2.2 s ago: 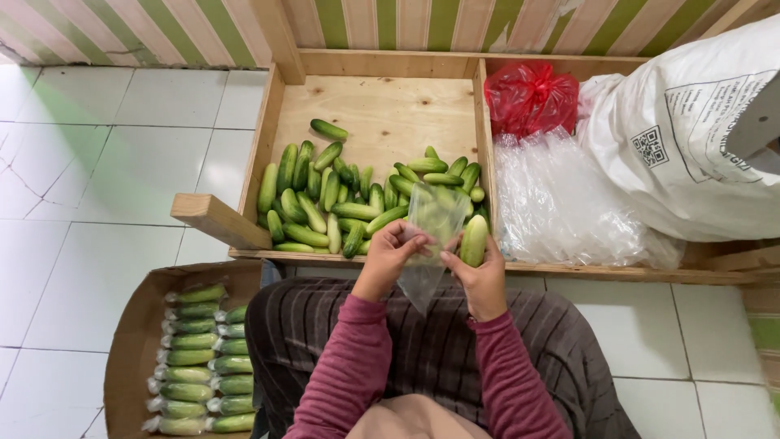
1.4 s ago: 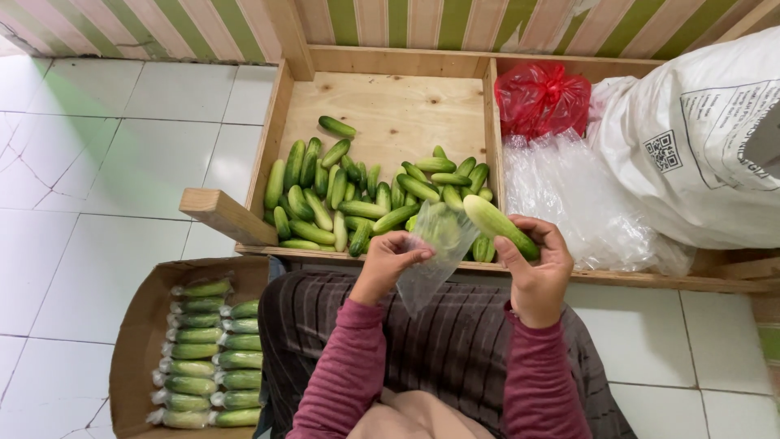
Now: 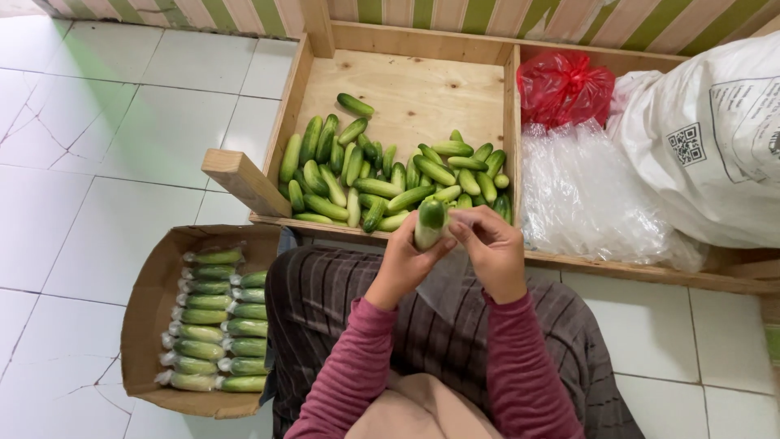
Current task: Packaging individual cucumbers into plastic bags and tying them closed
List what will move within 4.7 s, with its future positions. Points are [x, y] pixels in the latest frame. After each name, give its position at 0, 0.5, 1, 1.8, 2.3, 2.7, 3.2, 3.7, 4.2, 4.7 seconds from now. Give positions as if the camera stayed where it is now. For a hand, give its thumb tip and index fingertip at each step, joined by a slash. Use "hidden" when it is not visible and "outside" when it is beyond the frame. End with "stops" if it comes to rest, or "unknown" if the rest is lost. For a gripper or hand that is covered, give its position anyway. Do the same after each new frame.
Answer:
pale green cucumber with a dark tip: [430, 224] [422, 240] [415, 253] [393, 257] [424, 277] [431, 284] [419, 264] [411, 264] [435, 284] [421, 270]
clear plastic bag: [441, 268] [442, 247] [410, 197] [384, 203] [458, 230] [467, 247] [421, 217] [412, 216] [473, 241] [432, 224]
left hand: [458, 238]/[443, 221] [457, 270]/[452, 244] [431, 249]/[418, 232] [407, 238]/[407, 223] [451, 275]/[450, 260] [461, 288]/[462, 271] [440, 252]/[440, 228] [433, 253]/[433, 231] [462, 284]/[460, 268] [439, 261]/[431, 227]
right hand: [449, 221]/[450, 211] [462, 216]/[454, 222] [430, 263]/[430, 244] [442, 267]/[447, 261] [464, 237]/[460, 228] [494, 230]/[490, 223] [465, 262]/[455, 248] [449, 278]/[448, 261] [484, 242]/[480, 231] [481, 238]/[462, 231]

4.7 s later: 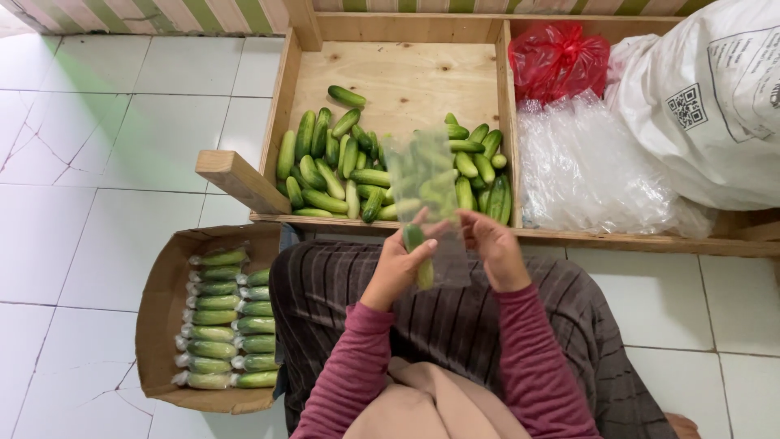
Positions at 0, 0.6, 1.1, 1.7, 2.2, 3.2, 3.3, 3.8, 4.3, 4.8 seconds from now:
pale green cucumber with a dark tip: [419, 254] [405, 244] [398, 238] [407, 239] [409, 252] [423, 330] [420, 330] [428, 331] [434, 291] [439, 254]
clear plastic bag: [427, 207] [389, 192] [384, 191] [395, 188] [383, 205] [456, 274] [458, 275] [472, 285] [477, 273] [444, 237]
left hand: [436, 243]/[427, 210] [416, 212]/[418, 214] [374, 222]/[411, 223] [408, 216]/[407, 216] [401, 219]/[409, 216] [451, 254]/[451, 293] [463, 258]/[453, 298] [489, 281]/[463, 305] [472, 288]/[466, 286] [441, 228]/[437, 222]
right hand: [476, 217]/[457, 212] [422, 250]/[421, 234] [407, 263]/[408, 244] [416, 259]/[416, 234] [418, 274]/[415, 248] [442, 276]/[448, 256] [450, 277]/[456, 263] [491, 267]/[484, 273] [529, 257]/[509, 275] [488, 219]/[491, 210]

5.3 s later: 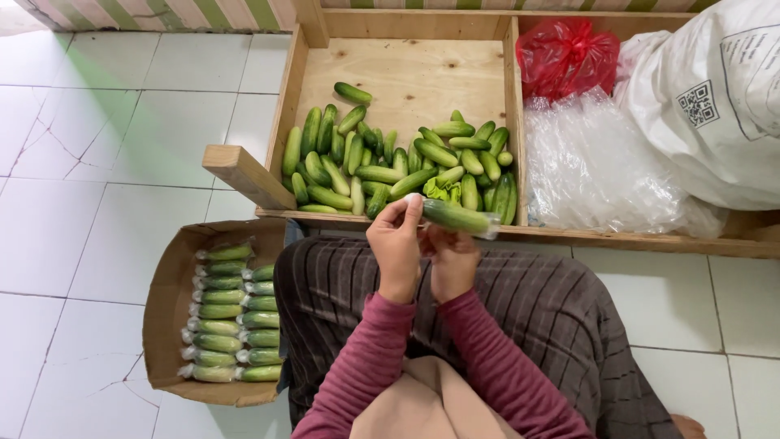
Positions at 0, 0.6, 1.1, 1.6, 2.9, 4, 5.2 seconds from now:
pale green cucumber with a dark tip: [456, 217] [447, 249] [439, 278] [447, 265] [444, 275] [456, 293] [394, 256]
clear plastic bag: [448, 215] [423, 224] [440, 269] [450, 255] [446, 264] [459, 283] [389, 254]
left hand: [421, 197]/[422, 201] [430, 226]/[427, 224] [458, 244]/[452, 236] [458, 249]/[450, 240] [445, 235]/[445, 228] [471, 262]/[462, 223] [360, 222]/[346, 216]
right hand: [430, 224]/[429, 227] [423, 237]/[424, 234] [463, 230]/[461, 236] [471, 230]/[459, 227] [457, 238]/[445, 236] [473, 234]/[473, 234] [404, 277]/[396, 254]

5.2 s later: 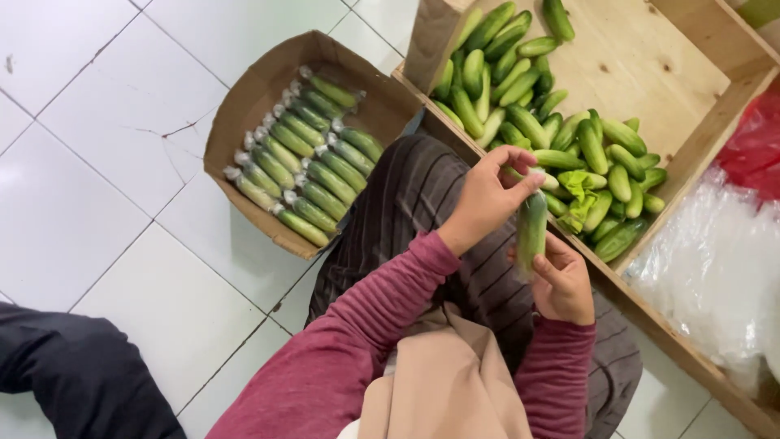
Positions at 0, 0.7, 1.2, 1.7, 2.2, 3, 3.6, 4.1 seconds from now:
pale green cucumber with a dark tip: [531, 228] [372, 126] [370, 141] [367, 140] [364, 138] [372, 143] stops
clear plastic bag: [531, 223] [369, 122] [365, 138] [363, 137] [361, 134] [368, 140] stops
left hand: [545, 177]/[535, 160] [376, 167]/[374, 145] [375, 171]/[370, 154] [374, 172]/[368, 156] [375, 173]/[368, 159] [374, 174]/[368, 159] [513, 183]/[516, 167] [531, 225]/[533, 213]
right hand: [531, 255]/[528, 225] [371, 140]/[375, 121] [384, 143]/[385, 139] [382, 135]/[379, 140] [379, 139]/[377, 143] [391, 111]/[382, 101] [568, 221]/[571, 209] [545, 220]/[580, 216]

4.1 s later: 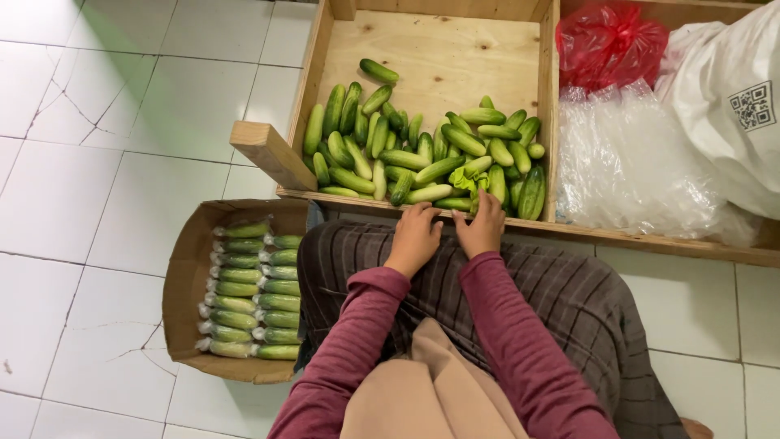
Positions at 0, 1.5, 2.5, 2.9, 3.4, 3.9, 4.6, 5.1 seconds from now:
lime green cloth: [470, 184] [468, 182] [477, 190] [437, 200] [439, 198] [437, 204] [437, 214] [431, 220]
slender light green cucumber: [414, 130] hidden [433, 207] [427, 209] [437, 224] [441, 192] [436, 204] [435, 195]
left hand: [441, 224]/[439, 212] [422, 112]/[415, 107] [431, 190]/[440, 188] [435, 192]/[435, 194] [438, 196]/[437, 191] [437, 186]/[447, 180] [440, 189]/[451, 196] [430, 186]/[438, 181]
right hand: [455, 211]/[481, 189] [459, 199]/[463, 190] [489, 207]/[494, 195] [435, 217]/[434, 210] [454, 209]/[448, 182] [431, 209]/[438, 193] [432, 221]/[437, 204] [436, 223]/[435, 206]

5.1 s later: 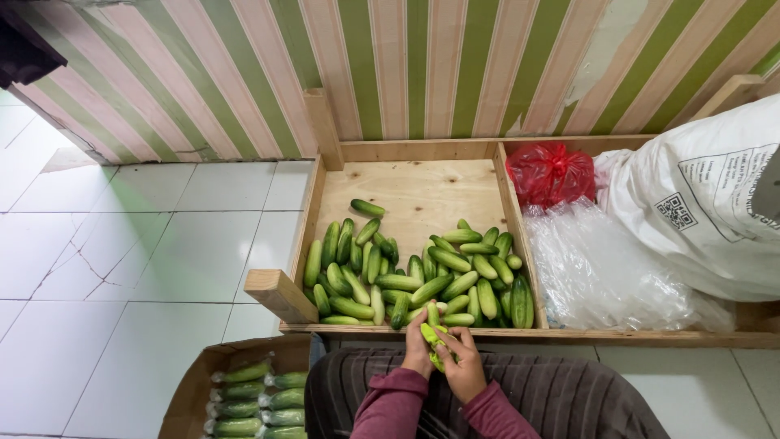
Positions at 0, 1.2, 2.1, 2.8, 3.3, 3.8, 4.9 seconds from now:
lime green cloth: [434, 343] [438, 342] [451, 329] [450, 344] [446, 336] [462, 336] [441, 340]
slender light green cucumber: [433, 316] [452, 308] [451, 306] [447, 313] [447, 315] hidden [442, 314]
left hand: [426, 307]/[433, 301] [442, 306]/[460, 302] [430, 303]/[460, 301] [429, 306]/[454, 302] [419, 305]/[446, 301] [448, 312]/[464, 307] [439, 308]/[450, 295]
right hand: [439, 345]/[435, 328] [442, 332]/[448, 312] [455, 311]/[462, 293] [448, 324]/[455, 307] [444, 336]/[453, 310] [466, 319]/[467, 304] [446, 332]/[447, 314]

